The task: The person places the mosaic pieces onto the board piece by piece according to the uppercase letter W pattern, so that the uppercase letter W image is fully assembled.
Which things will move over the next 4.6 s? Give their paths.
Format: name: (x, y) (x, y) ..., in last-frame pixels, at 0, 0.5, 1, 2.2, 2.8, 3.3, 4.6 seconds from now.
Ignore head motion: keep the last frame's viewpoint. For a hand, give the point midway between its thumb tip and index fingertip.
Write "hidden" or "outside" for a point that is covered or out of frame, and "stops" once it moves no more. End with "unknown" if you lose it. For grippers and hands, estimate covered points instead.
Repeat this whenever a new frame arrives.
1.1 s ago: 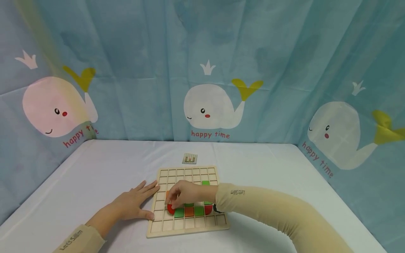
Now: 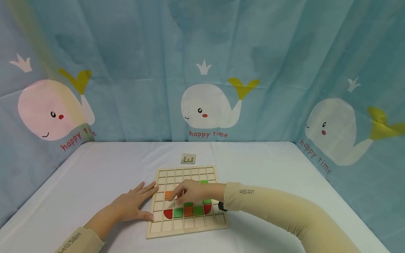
green square tile: hidden hidden (275, 201) (275, 201) (275, 201) (274, 199) (252, 178)
right hand: (168, 205) (197, 185) (228, 175) (273, 199) (272, 204) (271, 201) (249, 176)

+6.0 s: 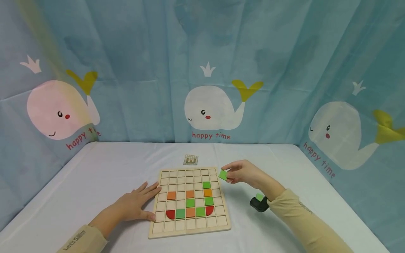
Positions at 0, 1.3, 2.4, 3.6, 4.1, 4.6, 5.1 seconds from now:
green square tile: (223, 175) (198, 183) (176, 186) (172, 186) stops
right hand: (221, 174) (193, 182) (170, 186) (168, 185) (168, 184) (187, 174) (218, 170)

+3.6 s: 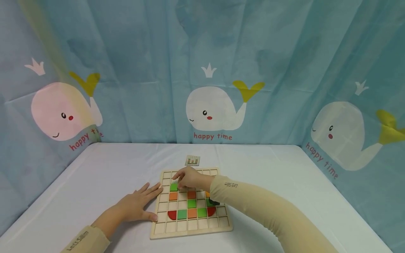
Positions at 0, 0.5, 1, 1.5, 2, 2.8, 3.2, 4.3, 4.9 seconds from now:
light green square tile: (262, 198) (262, 198) (262, 198) (262, 198) (262, 198) (262, 198) (262, 198) (252, 193) (225, 189)
right hand: (170, 186) (170, 185) (189, 175) (219, 171) (241, 183) (259, 202) (260, 203) (249, 194) (222, 189)

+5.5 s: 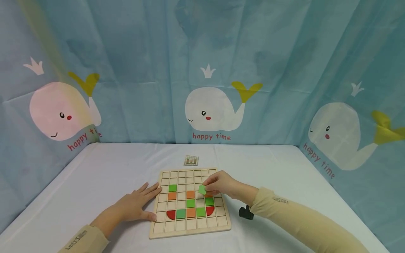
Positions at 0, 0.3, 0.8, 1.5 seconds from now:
light green square tile: (202, 190) (196, 193) (185, 197) (172, 204)
right hand: (199, 190) (192, 193) (181, 196) (167, 204)

